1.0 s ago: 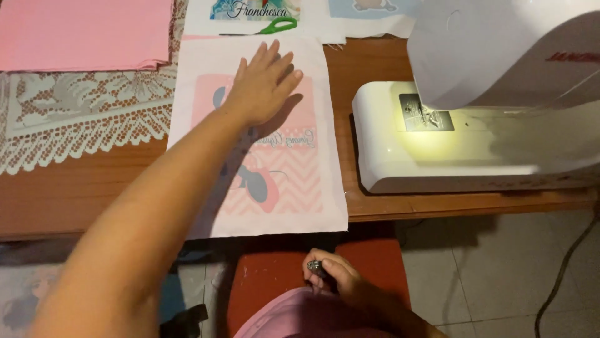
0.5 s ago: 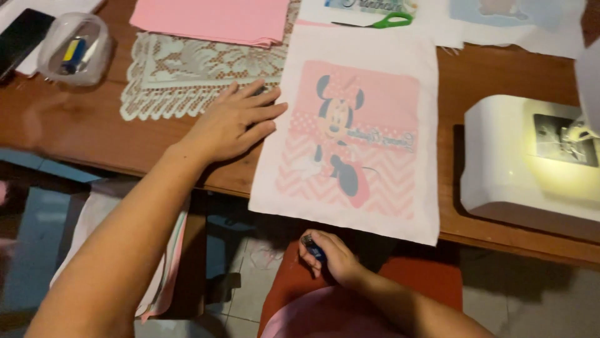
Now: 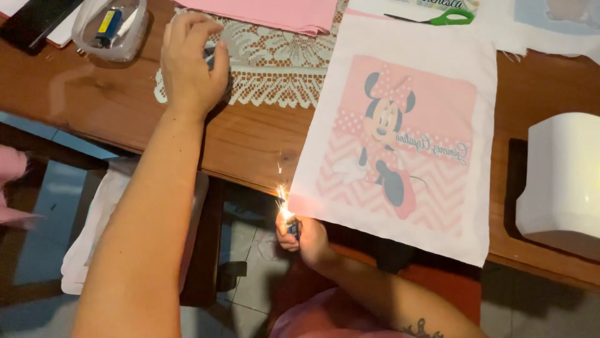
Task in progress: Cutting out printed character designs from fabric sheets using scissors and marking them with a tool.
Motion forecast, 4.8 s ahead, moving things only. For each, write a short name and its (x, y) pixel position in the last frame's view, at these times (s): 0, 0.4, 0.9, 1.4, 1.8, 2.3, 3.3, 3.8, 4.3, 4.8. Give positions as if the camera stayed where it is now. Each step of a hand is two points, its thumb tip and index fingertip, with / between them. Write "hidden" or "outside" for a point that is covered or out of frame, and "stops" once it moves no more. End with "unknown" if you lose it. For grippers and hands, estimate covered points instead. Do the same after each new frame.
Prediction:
blue cigarette lighter: (293, 227) (290, 223) (299, 224) (306, 225) (312, 225) (320, 227) (335, 231) (343, 234) (350, 236) (357, 238)
left hand: (219, 43)/(220, 28) (213, 39)/(215, 40) (210, 37)/(214, 44) (208, 37)/(212, 42) (206, 36)/(212, 41) (203, 38)/(209, 40) (200, 36)/(209, 39) (199, 36)/(207, 39) (197, 36)/(206, 39) (194, 36)/(202, 42)
right hand: (287, 218)/(286, 232) (289, 214)/(282, 229) (297, 214)/(291, 229) (305, 216)/(299, 232) (312, 219)/(305, 234) (319, 219)/(312, 236) (336, 222)/(326, 237) (343, 224)/(334, 241) (351, 230)/(341, 242) (357, 233)/(347, 244)

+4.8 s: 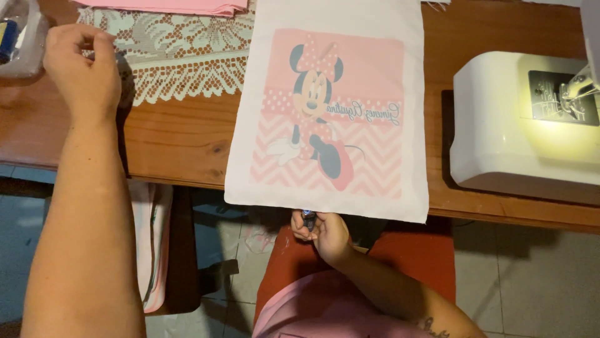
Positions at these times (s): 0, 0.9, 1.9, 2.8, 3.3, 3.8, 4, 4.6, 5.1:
blue cigarette lighter: (309, 219) (322, 222) (340, 224) (358, 226) (366, 227) (375, 228) (378, 228) (386, 229) (396, 229)
right hand: (309, 214)/(300, 226) (326, 216)/(313, 230) (343, 219)/(332, 232) (363, 222)/(349, 235) (372, 225)/(357, 235) (380, 227)/(365, 236) (384, 227)/(367, 236) (393, 228)/(375, 237) (403, 228)/(385, 237)

